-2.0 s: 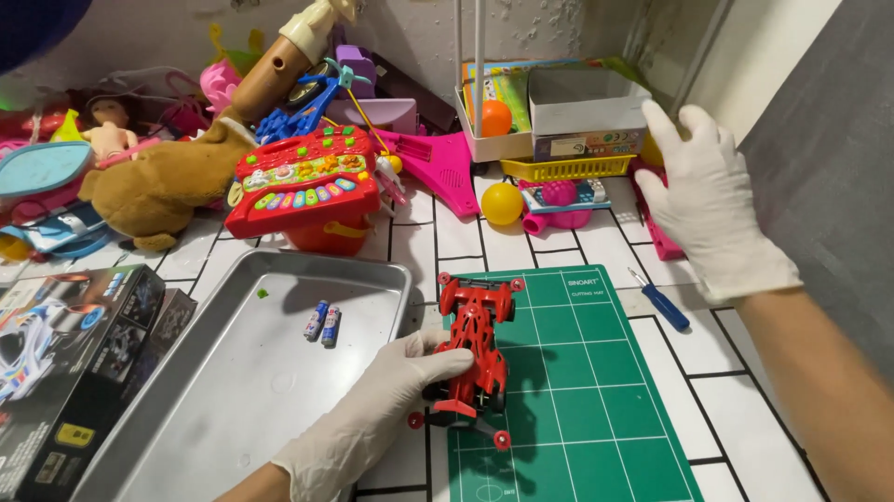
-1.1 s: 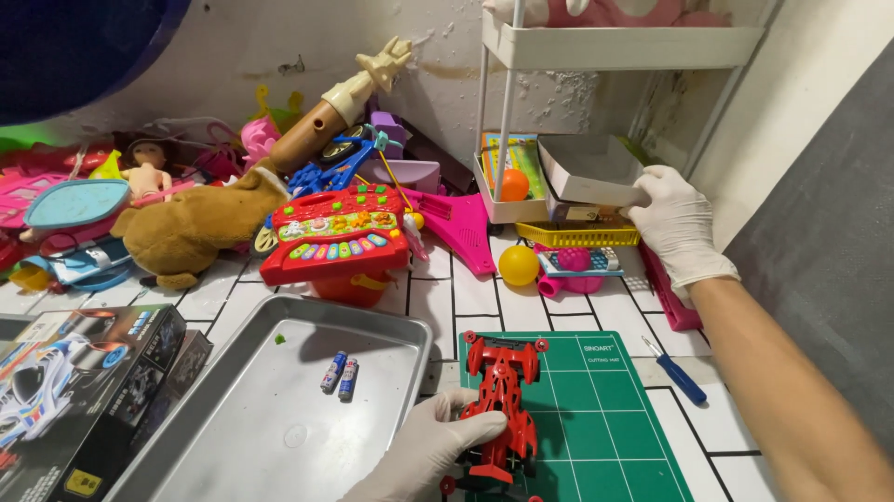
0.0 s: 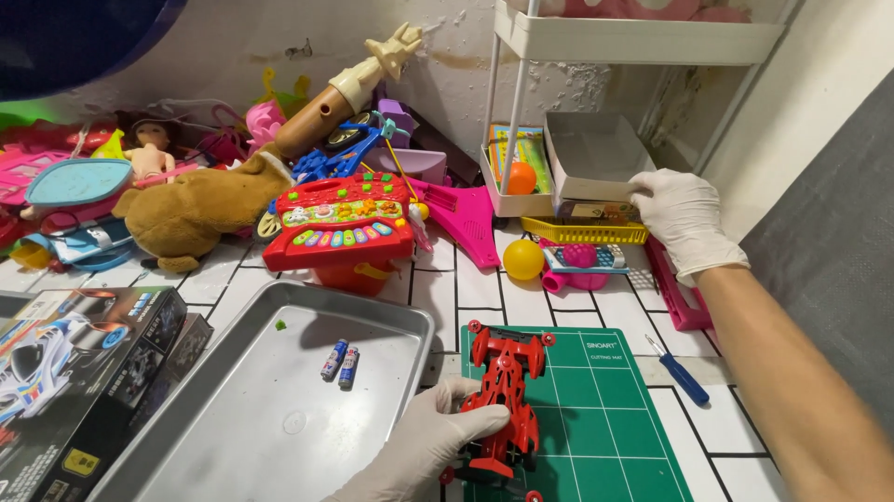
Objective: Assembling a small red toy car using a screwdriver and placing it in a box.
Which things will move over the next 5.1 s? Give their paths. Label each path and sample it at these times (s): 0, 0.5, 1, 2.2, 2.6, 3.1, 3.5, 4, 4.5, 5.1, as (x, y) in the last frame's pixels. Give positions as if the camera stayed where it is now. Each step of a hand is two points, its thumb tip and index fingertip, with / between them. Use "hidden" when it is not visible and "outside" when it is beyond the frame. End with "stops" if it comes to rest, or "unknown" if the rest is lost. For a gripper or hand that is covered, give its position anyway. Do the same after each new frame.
red toy car: (503, 404) (503, 403) (502, 398) (421, 313) (438, 320) (489, 336) (552, 364) (561, 378) (563, 391) (566, 400)
shallow gray cardboard box: (598, 162) (597, 164) (589, 161) (571, 434) (554, 438) (547, 436) (548, 435) (567, 439) stops
left hand: (509, 407)/(496, 400) (508, 407)/(497, 397) (506, 408)/(496, 395) (417, 322)/(417, 312) (437, 325)/(435, 308) (497, 349)/(483, 338) (572, 366)/(545, 357) (580, 394)/(579, 382) (584, 404)/(524, 358) outside/(469, 422)
right hand: (634, 194)/(630, 183) (640, 194)/(636, 186) (611, 209)/(623, 190) outside outside outside outside (671, 461)/(661, 446) (659, 453)/(649, 426) (626, 449)/(616, 405)

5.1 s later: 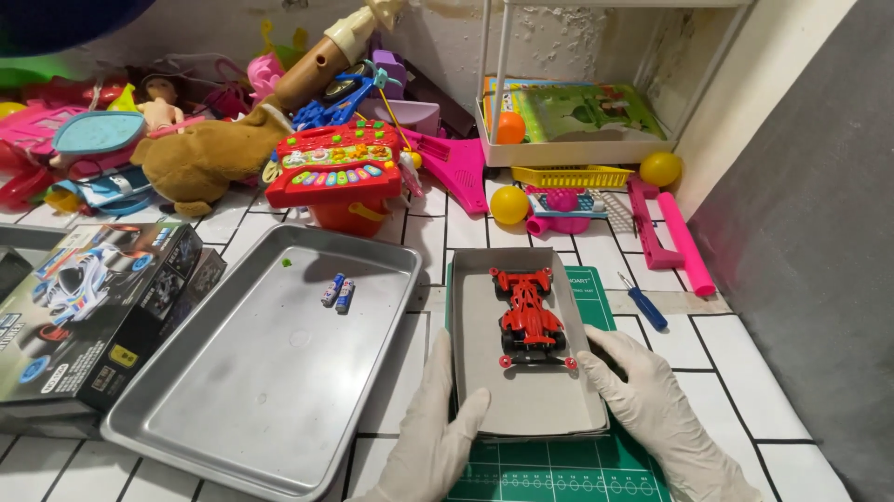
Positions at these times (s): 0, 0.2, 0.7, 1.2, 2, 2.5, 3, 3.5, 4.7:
shallow gray cardboard box: (525, 344) (529, 345) (530, 345) (533, 347) (533, 351) (539, 350) (545, 343) (531, 352) (533, 341)
left hand: (483, 394)/(446, 335) (489, 407)/(453, 341) (479, 402)/(454, 342) (486, 406)/(468, 348) (483, 394)/(487, 348) (490, 411)/(482, 352) (497, 397)/(495, 379) (483, 424)/(463, 379) (485, 404)/(473, 343)
right hand: (580, 356)/(579, 325) (585, 356)/(580, 324) (587, 357)/(584, 330) (590, 360)/(581, 336) (585, 364)/(578, 334) (603, 366)/(599, 343) (584, 398)/(589, 360) (577, 395)/(577, 362) (587, 364)/(587, 329)

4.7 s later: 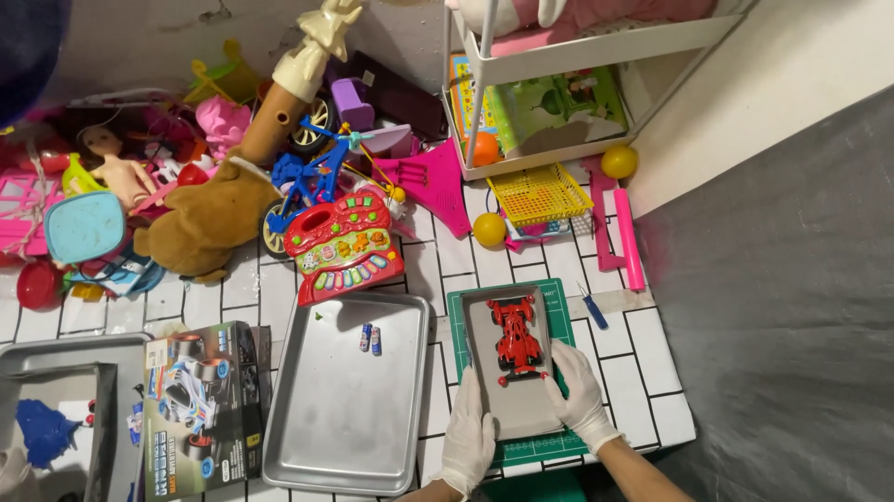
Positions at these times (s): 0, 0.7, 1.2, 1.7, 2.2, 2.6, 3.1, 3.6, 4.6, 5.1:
red toy car: (517, 339) (517, 339) (519, 336) (535, 356) outside outside outside outside hidden outside
shallow gray cardboard box: (513, 363) (510, 365) (515, 358) (526, 381) outside outside outside outside hidden outside
left hand: (486, 413)/(472, 370) (479, 418)/(468, 369) (478, 415)/(466, 366) (482, 431)/(479, 387) outside outside outside outside outside outside
right hand: (548, 375)/(548, 345) (543, 373)/(545, 345) (545, 368)/(543, 343) (574, 403)/(570, 376) outside outside outside outside unknown

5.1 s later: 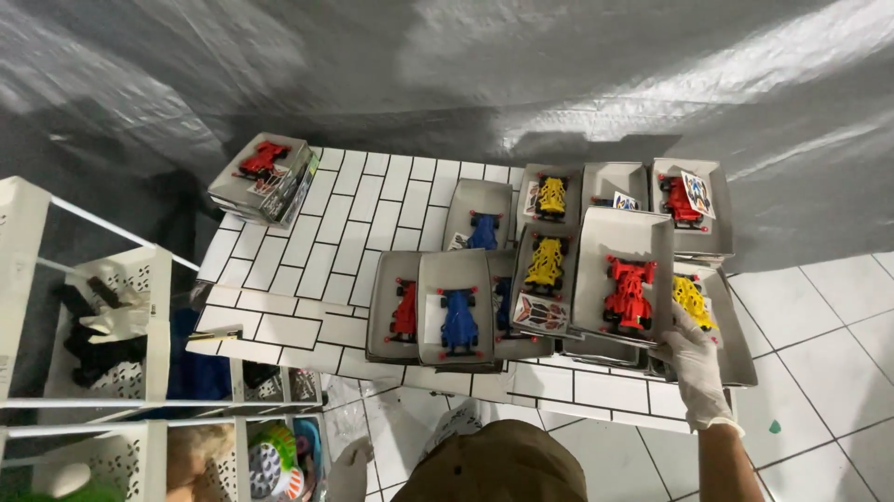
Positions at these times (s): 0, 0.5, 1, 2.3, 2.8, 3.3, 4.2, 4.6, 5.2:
red toy car: (629, 294) (527, 294) (507, 303) hidden hidden hidden hidden hidden hidden
shallow gray cardboard box: (623, 276) (519, 278) (498, 290) hidden hidden hidden hidden hidden hidden
left hand: (361, 450)/(368, 439) (354, 498)/(356, 489) outside unknown
right hand: (662, 338)/(668, 301) (568, 330)/(567, 293) (538, 331)/(534, 304) outside outside outside outside outside outside

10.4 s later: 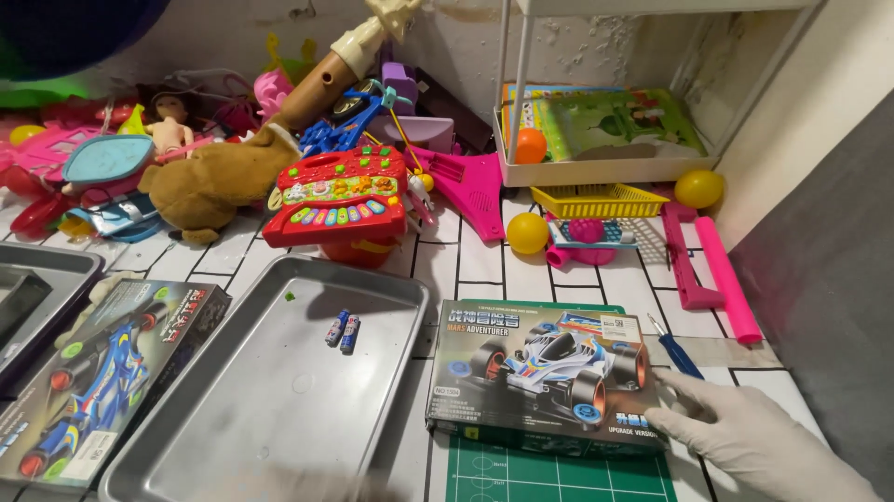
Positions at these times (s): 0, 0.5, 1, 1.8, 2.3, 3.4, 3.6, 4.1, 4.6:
Mars Adventurer printed box lid: (545, 374) (551, 378) (549, 366) (558, 334) (660, 168) (621, 168) stops
cardboard box base with car kit parts: hidden hidden hidden (555, 437) (545, 377) (552, 373) (546, 363) (413, 384) (199, 382)
right hand: (648, 406)/(641, 352) (647, 468)/(622, 312) (647, 455)/(637, 293) (691, 370)/(660, 308) (729, 245)/(739, 200) (653, 336)/(634, 332) (659, 322)/(643, 315) (637, 336)/(601, 317) (612, 363)/(581, 353)

